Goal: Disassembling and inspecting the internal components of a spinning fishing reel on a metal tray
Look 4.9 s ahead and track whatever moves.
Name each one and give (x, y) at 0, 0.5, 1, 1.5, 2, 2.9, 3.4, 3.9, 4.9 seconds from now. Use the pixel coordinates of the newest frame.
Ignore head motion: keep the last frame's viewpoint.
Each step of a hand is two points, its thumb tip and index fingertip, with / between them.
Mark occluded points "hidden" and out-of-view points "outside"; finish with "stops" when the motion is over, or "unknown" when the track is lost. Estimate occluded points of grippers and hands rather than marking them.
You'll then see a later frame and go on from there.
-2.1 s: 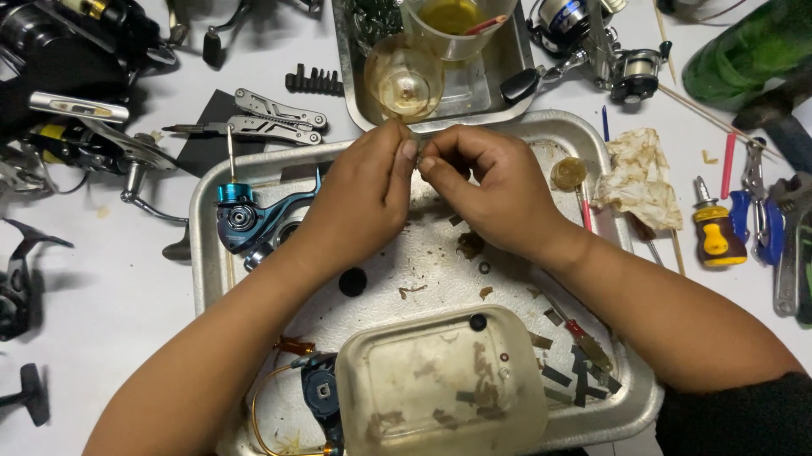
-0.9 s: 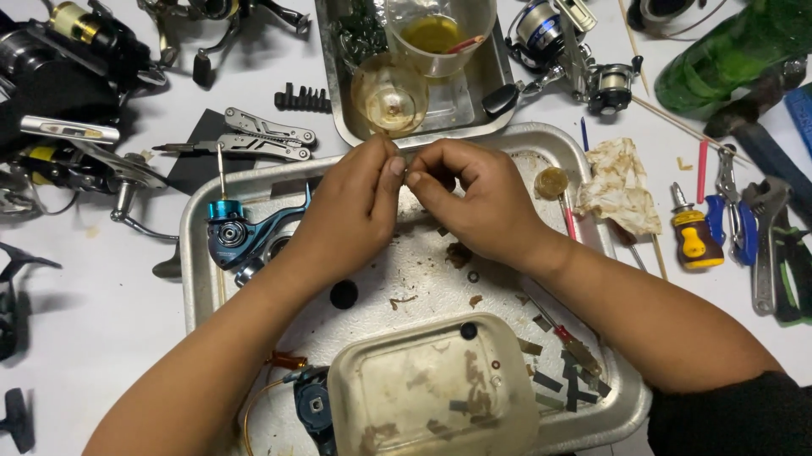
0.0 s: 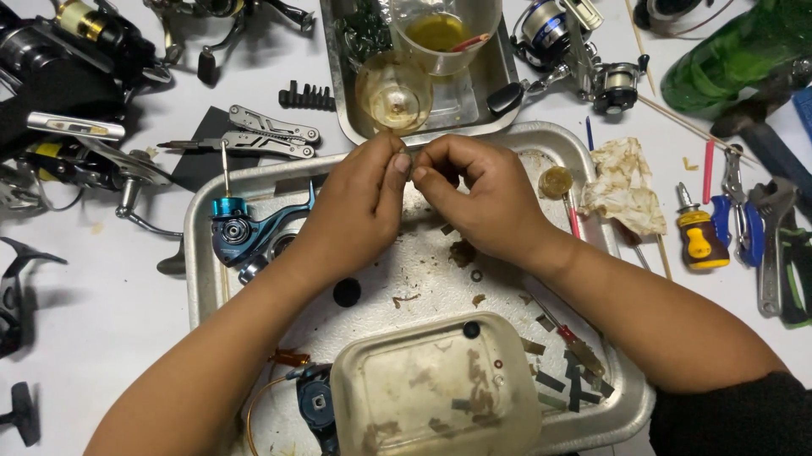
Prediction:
left hand: (403, 159)/(405, 172) (402, 158)/(404, 171) (404, 158)/(406, 170) (397, 142)/(398, 160) (398, 151)/(398, 169) (407, 161)/(405, 173) (401, 159)/(402, 156) (408, 165)/(406, 168) (408, 153)/(407, 163)
right hand: (419, 169)/(415, 174) (419, 165)/(416, 171) (422, 165)/(420, 170) (415, 154)/(414, 151) (427, 155)/(423, 155) (417, 167)/(419, 163) (417, 162)/(416, 165) (420, 171)/(416, 175) (423, 159)/(422, 166)

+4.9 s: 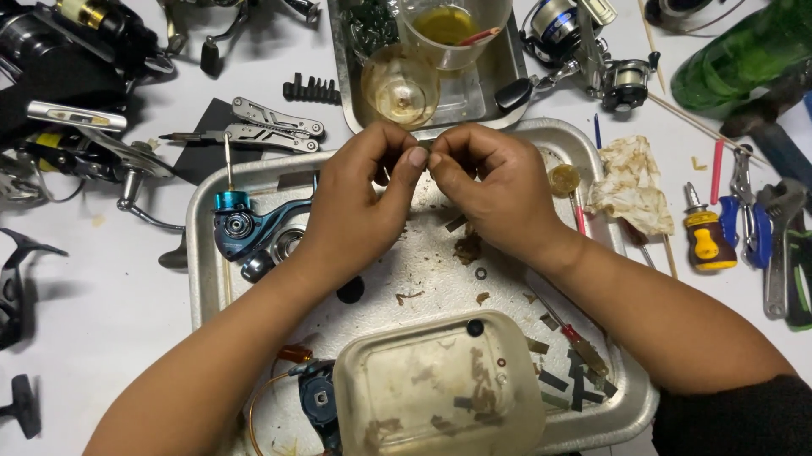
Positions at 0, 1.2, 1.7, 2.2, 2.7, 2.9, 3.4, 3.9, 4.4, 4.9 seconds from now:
right hand: (431, 155)/(430, 162) (425, 156)/(424, 163) (425, 164)/(421, 169) (423, 165)/(419, 169) (423, 161)/(419, 165) (427, 151)/(421, 159) (425, 155)/(422, 164) (423, 160)/(419, 167) (420, 168)/(419, 167) (424, 160)/(422, 164)

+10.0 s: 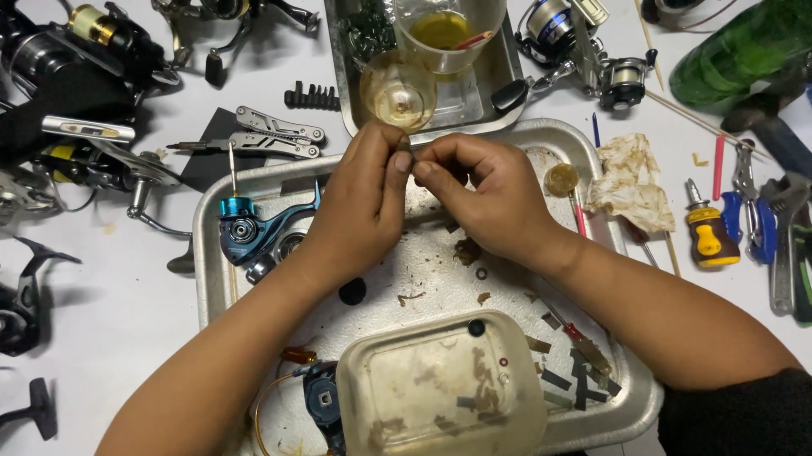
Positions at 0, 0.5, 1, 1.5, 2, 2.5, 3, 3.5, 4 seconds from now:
left hand: (401, 153)/(409, 158) (391, 134)/(397, 151) (411, 157)/(398, 167) (406, 153)/(403, 163) (416, 166)/(411, 171) (417, 166)/(417, 171) (404, 152)/(406, 162) stops

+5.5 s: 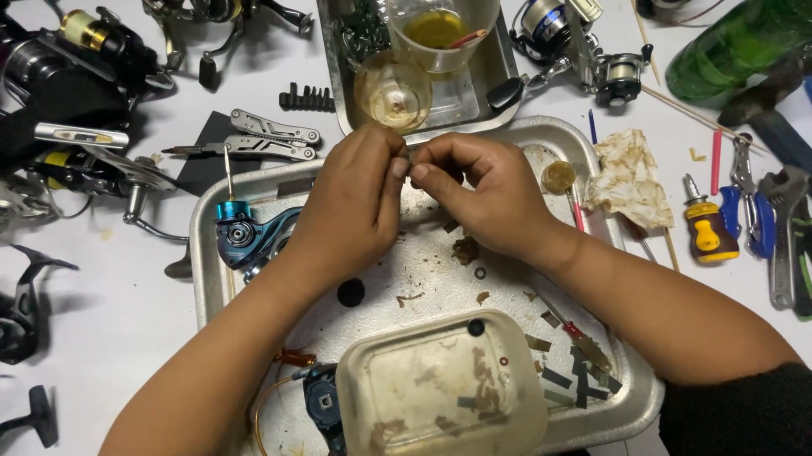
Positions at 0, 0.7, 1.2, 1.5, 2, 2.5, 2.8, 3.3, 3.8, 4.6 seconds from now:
small round metal reel part: (409, 166) (407, 165) (408, 164) (405, 170) (420, 150) (434, 142) (439, 140) (448, 136) (374, 130) (339, 55)
small dark sandpaper strip: hidden hidden hidden hidden (407, 152) (415, 155) (412, 170) (408, 190) (405, 207) (405, 207)
small red-handled brush: (466, 39) (466, 39) (466, 39) (466, 39) (466, 39) (466, 39) (466, 39) (466, 39) (466, 39) (447, 16)
left hand: (401, 159)/(404, 164) (398, 157)/(403, 161) (398, 156)/(402, 166) (398, 156)/(400, 168) (390, 141)/(392, 147) (398, 175)/(400, 173) (406, 200)/(399, 196) (402, 186)/(406, 178) (366, 139)/(369, 116) (337, 70)/(335, 47)
right hand: (413, 167)/(408, 168) (413, 168)/(407, 169) (413, 167)/(408, 168) (413, 171)/(407, 171) (425, 142)/(420, 144) (441, 140)/(444, 137) (460, 105)/(453, 91) (458, 136)/(460, 119) (388, 136)/(376, 125) (434, 22)/(436, 6)

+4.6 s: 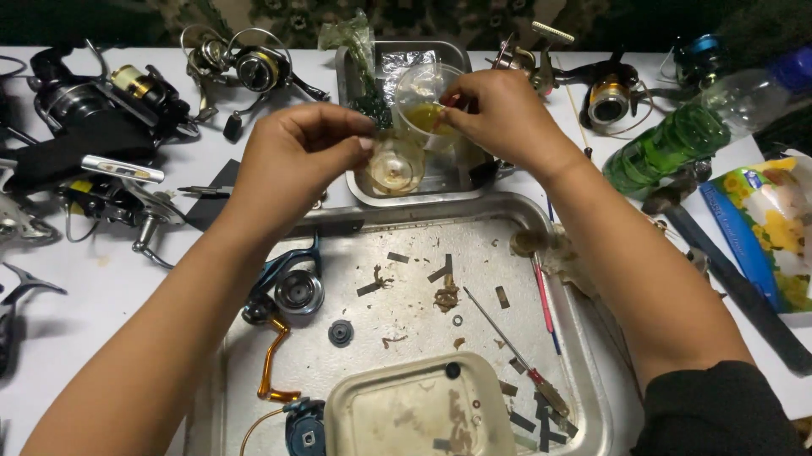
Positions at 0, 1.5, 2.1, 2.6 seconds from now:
small round metal reel part: (374, 136) (411, 89) (420, 89) (431, 85)
small red-handled brush: (444, 111) (460, 104) (499, 81) (495, 83)
left hand: (371, 146)/(372, 130) (407, 87)/(413, 86) (420, 84)/(423, 83) (431, 82)/(432, 83)
right hand: (438, 117)/(440, 106) (454, 108)/(455, 89) (504, 79)/(514, 70) (502, 79)/(511, 71)

